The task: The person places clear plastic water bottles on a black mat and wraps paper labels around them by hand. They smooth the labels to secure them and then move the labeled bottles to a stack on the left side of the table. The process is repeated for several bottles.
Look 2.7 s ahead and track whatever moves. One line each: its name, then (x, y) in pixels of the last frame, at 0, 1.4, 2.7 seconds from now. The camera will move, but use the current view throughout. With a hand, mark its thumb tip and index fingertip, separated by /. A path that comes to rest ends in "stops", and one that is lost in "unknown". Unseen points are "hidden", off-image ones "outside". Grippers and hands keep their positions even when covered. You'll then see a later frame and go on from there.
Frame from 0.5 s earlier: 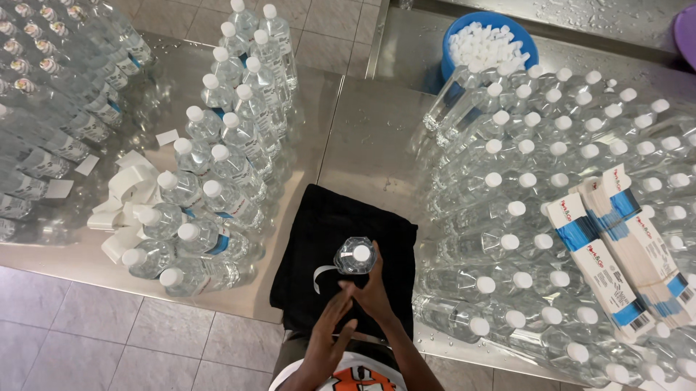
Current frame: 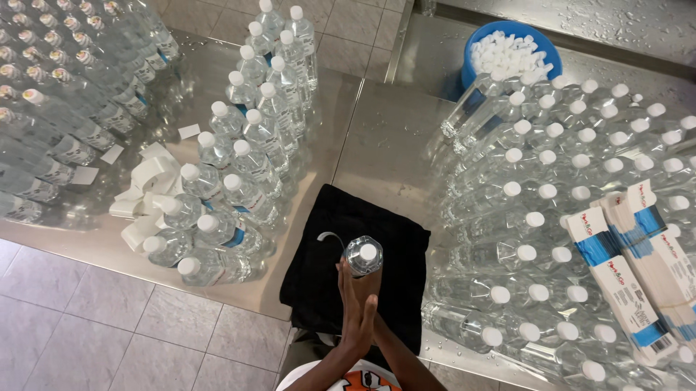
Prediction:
clear plastic water bottle with white cap: (363, 258) (359, 268) (284, 230)
left hand: (373, 302)/(345, 270) (345, 241)/(378, 259) (231, 322)/(241, 311)
right hand: (342, 278)/(343, 266) (328, 270)/(362, 252) (256, 247)/(293, 215)

